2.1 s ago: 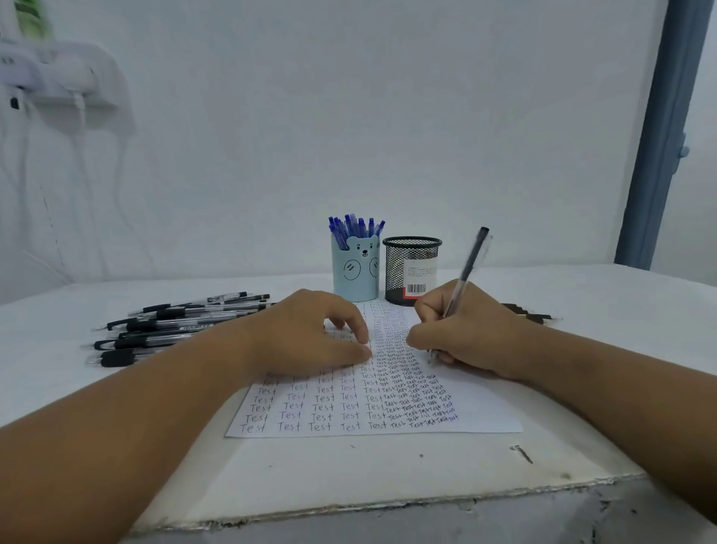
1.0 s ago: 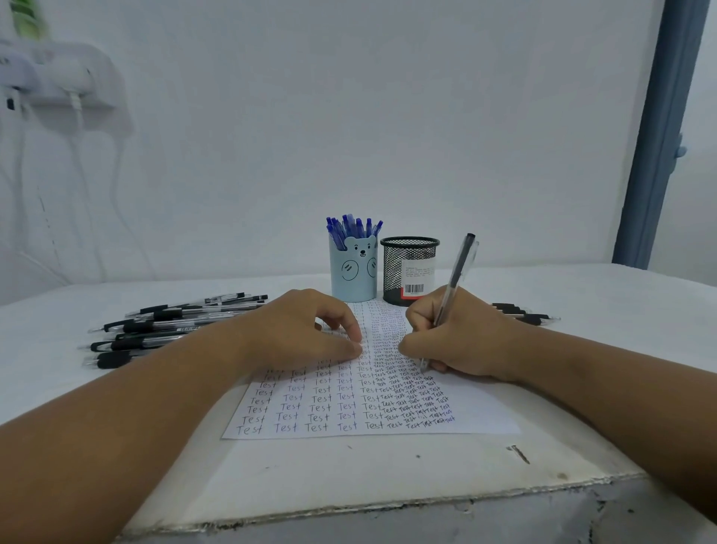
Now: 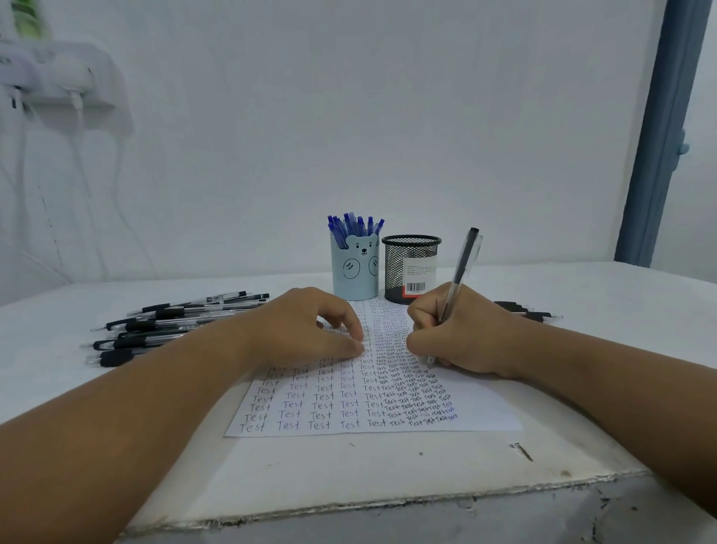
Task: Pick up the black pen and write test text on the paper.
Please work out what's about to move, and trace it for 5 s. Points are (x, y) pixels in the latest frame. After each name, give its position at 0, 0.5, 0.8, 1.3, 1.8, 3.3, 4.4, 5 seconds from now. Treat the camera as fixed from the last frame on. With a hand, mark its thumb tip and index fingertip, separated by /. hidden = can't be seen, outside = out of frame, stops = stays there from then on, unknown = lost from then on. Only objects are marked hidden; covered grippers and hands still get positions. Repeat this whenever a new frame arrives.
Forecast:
black pen with clear barrel: (454, 293) (454, 292) (453, 293) (464, 281) (443, 259) hidden hidden hidden
black pen with clear barrel: hidden hidden hidden hidden hidden hidden (249, 268) (261, 278)
left hand: (367, 346)/(367, 338) (367, 347)/(368, 339) (367, 346)/(366, 340) (366, 347)/(367, 340) (365, 346)/(366, 338) (353, 330)/(352, 331) (251, 213)/(268, 230) (231, 245)/(231, 243)
right hand: (412, 343)/(443, 336) (413, 341)/(445, 336) (415, 341)/(445, 336) (406, 271)/(434, 320) (429, 257)/(424, 268) (435, 313)/(417, 320) (382, 336)/(379, 345) (380, 337)/(376, 339)

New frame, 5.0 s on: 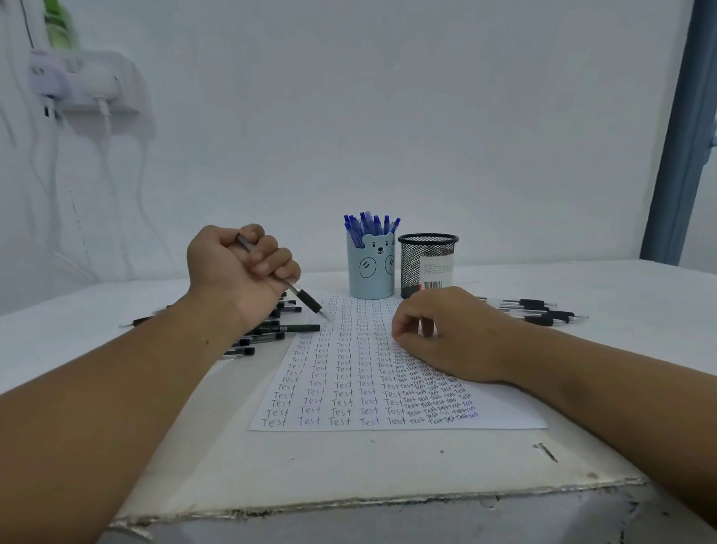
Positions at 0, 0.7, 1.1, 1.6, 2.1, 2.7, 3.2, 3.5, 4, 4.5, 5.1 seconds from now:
black pen with clear barrel: (280, 277) (401, 255) (476, 283) (466, 293) (467, 293) (467, 293) (465, 293) (467, 292) (468, 291) (479, 281) (477, 239)
left hand: (251, 244)/(251, 242) (323, 225)/(356, 242) (376, 343)/(375, 327) (376, 347)/(377, 330) (377, 349)/(375, 333) (375, 348)/(375, 333) (375, 346)/(374, 330) (373, 346)/(373, 331) (373, 346)/(373, 330) (371, 344)/(373, 328) (367, 331)/(364, 321)
right hand: (398, 336)/(394, 338) (415, 285)/(416, 292) (414, 305)/(443, 314) (427, 338)/(458, 332) (430, 340)/(459, 329) (426, 341)/(458, 330) (429, 344)/(458, 331) (430, 343)/(459, 330) (429, 341)/(458, 330) (424, 319)/(464, 322) (469, 228)/(454, 250)

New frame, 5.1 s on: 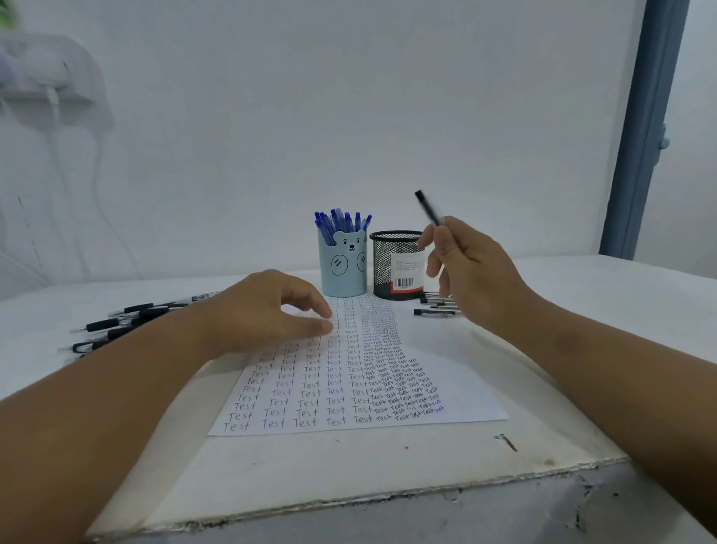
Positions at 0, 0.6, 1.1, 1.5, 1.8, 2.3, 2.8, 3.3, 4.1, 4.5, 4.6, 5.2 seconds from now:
black pen with clear barrel: (445, 236) (447, 300) hidden hidden hidden hidden hidden hidden hidden hidden hidden hidden
black pen with clear printed barrel: hidden hidden hidden (229, 258) (256, 213) (305, 242) (349, 268) (437, 277) (432, 286) stops
left hand: (337, 329)/(334, 319) (223, 315)/(243, 306) (239, 295)/(237, 306) (229, 247)/(240, 263) (263, 205)/(273, 219) (314, 247)/(310, 278) (343, 241)/(334, 242) (349, 344)/(345, 323) (351, 351)/(348, 332) stops
right hand: (437, 225)/(423, 246) (466, 306)/(444, 299) (470, 304)/(442, 298) (464, 305)/(439, 296) (467, 296)/(440, 296) (400, 299)/(391, 286) (367, 302)/(370, 300) (382, 301)/(412, 320) (394, 338)/(420, 336) (392, 336)/(420, 335) (390, 338)/(418, 337) (397, 339)/(423, 336)

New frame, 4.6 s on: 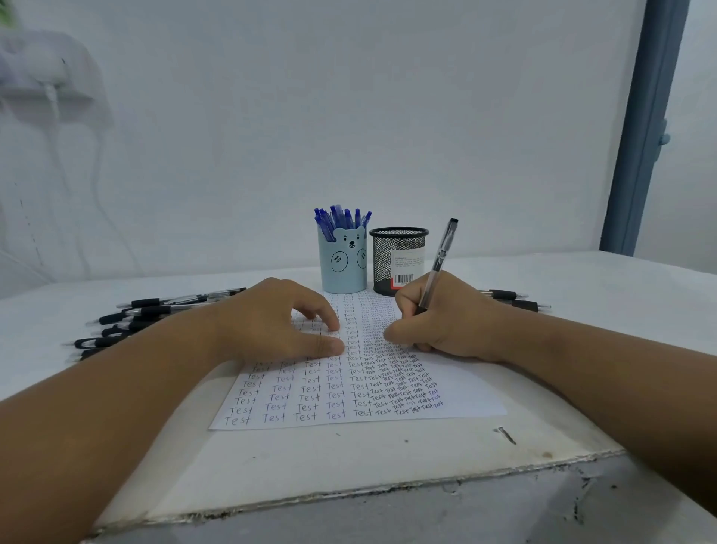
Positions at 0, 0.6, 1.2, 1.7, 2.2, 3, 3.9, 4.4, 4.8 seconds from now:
black pen with clear printed barrel: (431, 282) (431, 281) (434, 280) (434, 279) (434, 279) (442, 252) (453, 292) hidden hidden
left hand: (348, 347)/(348, 329) (350, 347)/(347, 330) (350, 347)/(348, 329) (349, 347)/(347, 329) (352, 347)/(347, 328) (348, 347)/(348, 329) (349, 347)/(346, 329) (349, 346)/(346, 329) (294, 300)/(300, 296)
right hand: (390, 334)/(418, 333) (397, 335)/(422, 331) (398, 332)/(427, 328) (399, 331)/(427, 327) (402, 332)/(430, 328) (415, 238)/(427, 230) (469, 300)/(448, 291) (472, 303)/(443, 286) (407, 304)/(391, 298)

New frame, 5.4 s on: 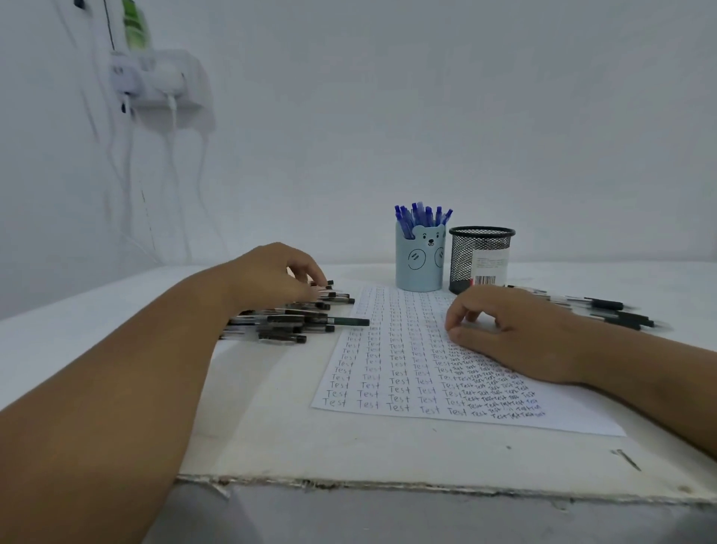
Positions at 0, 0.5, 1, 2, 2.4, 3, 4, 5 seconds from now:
black pen with clear barrel: hidden (309, 264) (356, 252) (483, 243) (566, 257) (533, 280) (525, 282) (526, 282)
left hand: (321, 293)/(327, 290) (311, 246)/(320, 270) (357, 215)/(354, 232) (381, 211)/(409, 237) (435, 343)/(421, 327) (434, 349)/(424, 329) stops
right hand: (448, 330)/(447, 332) (449, 331)/(448, 332) (448, 330)/(448, 329) (490, 278)/(492, 291) (530, 218)/(502, 296) (473, 316)/(514, 324) (476, 323)/(513, 328) (480, 325)/(519, 327)

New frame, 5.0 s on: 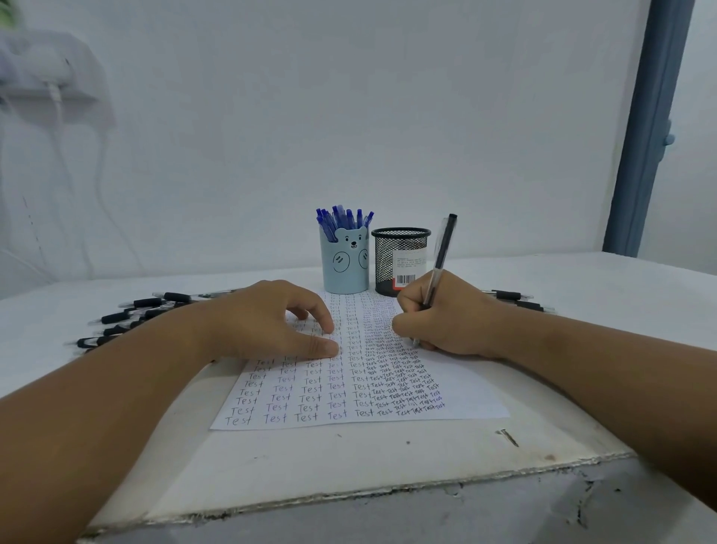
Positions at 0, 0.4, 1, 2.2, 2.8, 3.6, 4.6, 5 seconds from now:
black pen with clear barrel: hidden hidden hidden hidden hidden hidden (204, 223) (192, 239)
left hand: (346, 353)/(343, 333) (345, 352)/(341, 333) (345, 354)/(342, 334) (345, 352)/(345, 328) (343, 351)/(341, 329) (245, 292)/(259, 289) (193, 192)/(212, 210) (139, 192)/(170, 238)
right hand: (397, 323)/(429, 322) (399, 323)/(432, 320) (396, 323)/(429, 322) (452, 279)/(426, 267) (440, 314)/(440, 309) (362, 324)/(366, 330) (365, 331)/(368, 337) (365, 331)/(368, 339)

